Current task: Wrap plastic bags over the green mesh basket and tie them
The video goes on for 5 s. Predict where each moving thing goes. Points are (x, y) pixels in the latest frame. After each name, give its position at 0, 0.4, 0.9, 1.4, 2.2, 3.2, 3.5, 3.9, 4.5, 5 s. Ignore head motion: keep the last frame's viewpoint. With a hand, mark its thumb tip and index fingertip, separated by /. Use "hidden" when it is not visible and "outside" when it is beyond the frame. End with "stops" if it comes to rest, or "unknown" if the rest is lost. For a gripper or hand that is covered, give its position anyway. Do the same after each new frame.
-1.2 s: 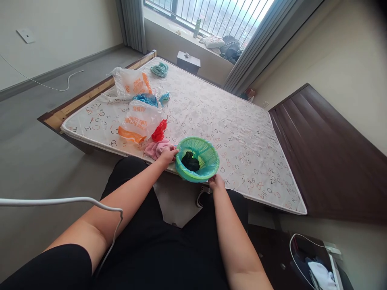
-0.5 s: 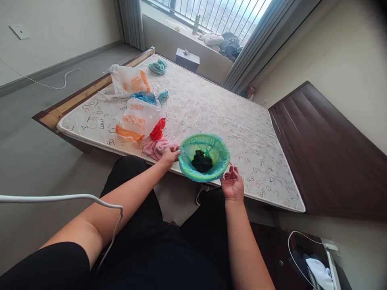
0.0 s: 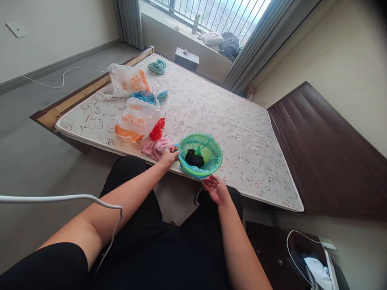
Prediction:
green mesh basket: (200, 155) (201, 155) (202, 160) (205, 175) (203, 160) (192, 170) (191, 163) (204, 157) (193, 163) (191, 164)
blue plastic bag with red drawstring: (198, 164) (197, 164) (199, 168) (203, 179) (201, 167) (192, 176) (190, 164) (200, 165) (192, 170) (189, 169)
left hand: (182, 152)/(177, 151) (183, 153)/(174, 153) (185, 157)/(180, 155) (190, 163)/(185, 164) unknown
right hand: (212, 175)/(212, 176) (211, 176)/(211, 175) (227, 171)/(225, 169) (231, 150)/(231, 149) (217, 165)/(221, 164) (212, 167)/(209, 163) (211, 166)/(209, 165) (219, 164)/(219, 163) (211, 163)/(210, 159) (210, 166)/(209, 160)

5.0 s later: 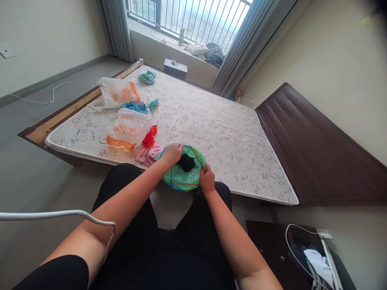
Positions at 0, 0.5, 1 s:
green mesh basket: (184, 168) (191, 164) (190, 160)
blue plastic bag with red drawstring: (183, 172) (189, 171) (188, 167)
left hand: (184, 144)/(183, 152) (193, 143)/(194, 140) (179, 136)/(183, 135)
right hand: (202, 168)/(202, 163) (206, 166)/(205, 165) (209, 162)/(210, 164)

